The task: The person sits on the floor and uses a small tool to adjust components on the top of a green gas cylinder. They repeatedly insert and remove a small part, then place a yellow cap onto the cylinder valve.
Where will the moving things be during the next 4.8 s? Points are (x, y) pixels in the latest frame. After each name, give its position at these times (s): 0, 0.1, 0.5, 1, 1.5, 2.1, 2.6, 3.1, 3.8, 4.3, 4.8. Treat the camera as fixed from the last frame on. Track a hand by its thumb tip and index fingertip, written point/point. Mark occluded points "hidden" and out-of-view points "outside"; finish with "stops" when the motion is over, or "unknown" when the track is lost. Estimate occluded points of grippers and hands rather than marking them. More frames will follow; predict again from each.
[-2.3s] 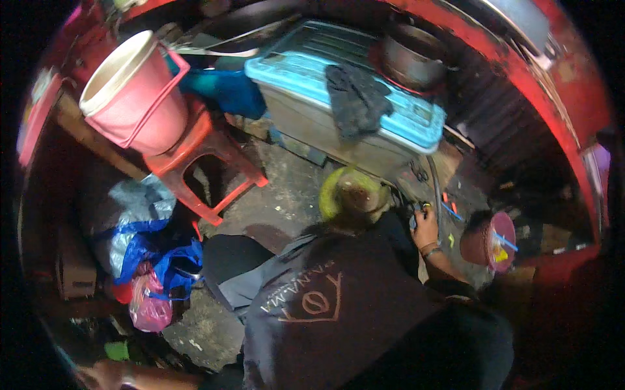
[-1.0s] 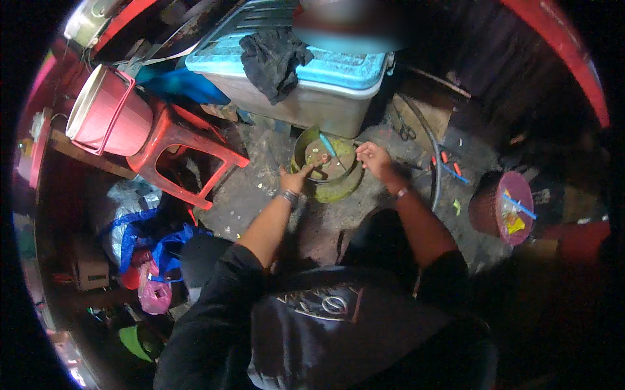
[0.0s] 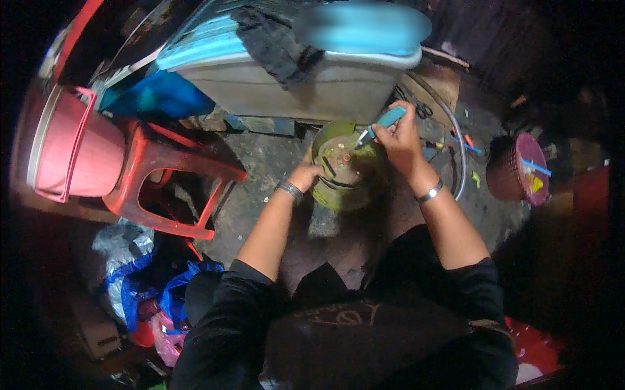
teal-handled knife: (381, 125) (372, 136) (361, 141) (355, 148) (361, 144) (353, 144) (364, 132) (364, 131) (357, 127) (366, 147) (385, 141)
left hand: (320, 171)/(321, 151) (316, 173)/(317, 155) (317, 169)/(319, 152) (317, 167)/(320, 150) (318, 167)/(321, 151) (316, 165)/(318, 146) (313, 163)/(308, 145) (323, 160)/(311, 135) (328, 160)/(332, 156) (336, 158)/(339, 151) (345, 151)/(342, 150)
right hand: (375, 124)/(388, 108) (372, 128)/(384, 113) (354, 143)/(365, 126) (346, 153)/(354, 135) (357, 145)/(362, 129) (347, 139)/(352, 127) (366, 109)/(367, 108) (367, 109)/(370, 108) (352, 111)/(358, 108) (389, 135)/(380, 140) (408, 134)/(398, 134)

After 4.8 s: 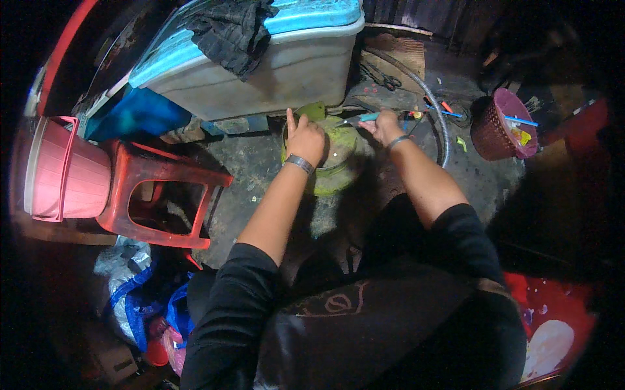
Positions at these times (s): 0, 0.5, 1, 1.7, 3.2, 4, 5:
teal-handled knife: (359, 119) (369, 113) (331, 119) (373, 82) (386, 75) (378, 76) (376, 82)
left hand: (317, 134)/(315, 134) (312, 128)/(307, 126) (309, 120)/(313, 124) (314, 144)/(316, 138) (317, 142)/(310, 140) (315, 141)/(309, 137) (288, 136)/(284, 127)
right hand: (381, 109)/(371, 111) (386, 96)/(384, 99) (320, 128)/(319, 115) (368, 88)/(375, 85) (374, 82)/(373, 76) (374, 81)/(376, 74) (378, 87)/(379, 78)

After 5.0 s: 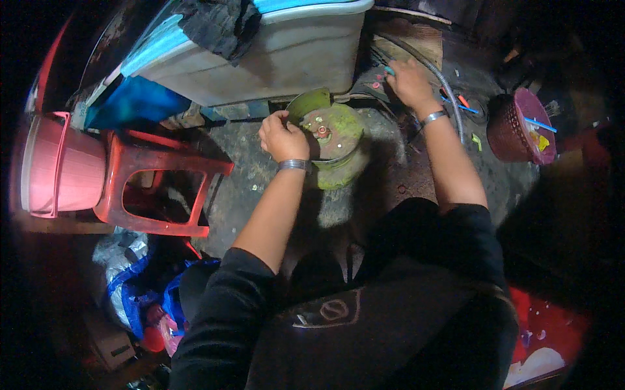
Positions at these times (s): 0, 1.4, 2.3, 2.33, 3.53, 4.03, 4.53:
teal-handled knife: (388, 69) (352, 110) (420, 73) stops
small red rubber seal: hidden hidden (375, 86) (375, 86) (381, 78) (389, 78) (348, 94)
right hand: (390, 75)/(391, 65) (369, 84)/(366, 94) (425, 76)/(426, 75) (422, 75)/(425, 74) (380, 73)/(379, 75) (393, 77)/(393, 73) (353, 91)/(355, 91)

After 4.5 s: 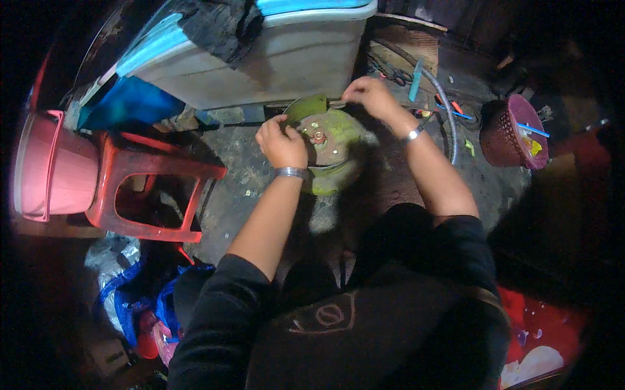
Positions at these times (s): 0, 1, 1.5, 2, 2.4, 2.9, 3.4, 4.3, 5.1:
gas regulator with yellow knob and hose: hidden hidden hidden hidden hidden (439, 178) (442, 193) (325, 130) (313, 133)
small red rubber seal: (345, 100) (319, 137) (317, 137) (316, 138) (318, 137) (318, 137) (318, 137) hidden hidden
left hand: (289, 129)/(284, 118) (291, 129)/(285, 119) (291, 130)/(283, 119) (290, 130)/(282, 119) (305, 138)/(308, 131) (304, 146)/(310, 139) (302, 146)/(302, 130) (279, 134)/(279, 134) (282, 133)/(275, 132)
right hand: (350, 97)/(352, 97) (318, 134)/(316, 132) (314, 134)/(314, 135) (313, 137)/(312, 136) (393, 132)/(392, 130) (439, 197)/(429, 186) (447, 173)/(438, 173) (320, 125)/(324, 122) (303, 126)/(313, 119)

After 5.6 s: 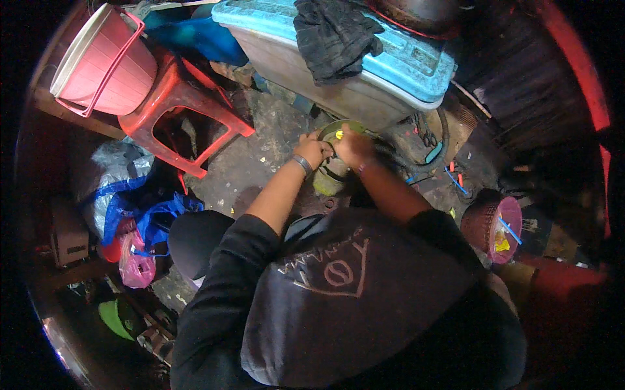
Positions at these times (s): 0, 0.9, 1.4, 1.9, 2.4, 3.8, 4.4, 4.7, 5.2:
gas regulator with yellow knob and hose: (338, 140) (333, 140) (334, 151) (340, 155) (347, 150) (343, 146) (342, 152) (334, 145) (335, 143)
left hand: (330, 154)/(328, 150) (331, 151)/(329, 132) (325, 159)/(327, 155) (325, 157)/(331, 148) (331, 151)/(330, 146) (313, 141)/(316, 132) (326, 156)/(326, 147) (325, 160)/(324, 148) (329, 155)/(329, 151)
right hand: (337, 139)/(345, 132) (334, 134)/(338, 137) (331, 145)/(335, 144) (335, 141)/(338, 142) (344, 130)/(344, 132) (340, 152)/(343, 137) (333, 134)/(342, 127) (326, 135)/(335, 139) (332, 136)/(336, 137)

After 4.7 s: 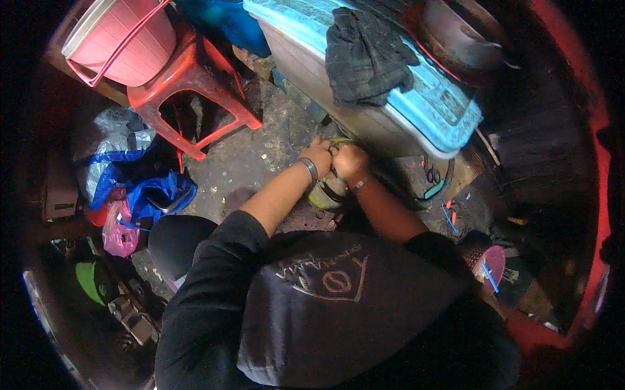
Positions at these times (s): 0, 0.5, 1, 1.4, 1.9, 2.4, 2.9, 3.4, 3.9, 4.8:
teal-handled knife: (434, 189) (434, 189) (434, 189) (434, 189) (434, 189) (434, 189) (434, 189) (434, 189) (434, 189) (444, 180)
gas regulator with yellow knob and hose: (338, 162) (339, 160) (351, 170) (359, 169) (359, 169) (359, 169) (353, 170) (354, 169) (359, 179) (388, 209)
left hand: (326, 173)/(327, 161) (331, 170)/(331, 165) (344, 174)/(346, 158) (259, 137)/(260, 128) (203, 150)/(206, 151) (211, 152)/(212, 151) (321, 174)/(329, 158) (327, 172)/(327, 158) (320, 160)/(322, 149) (384, 379)/(391, 377)
right hand: (332, 150)/(340, 155) (339, 151)/(342, 152) (377, 173)/(380, 170) (337, 135)/(340, 147) (313, 147)/(321, 156) (317, 152)/(324, 156) (339, 183)/(349, 158) (345, 174)/(342, 158) (347, 185)/(351, 166) (434, 192)/(433, 183)

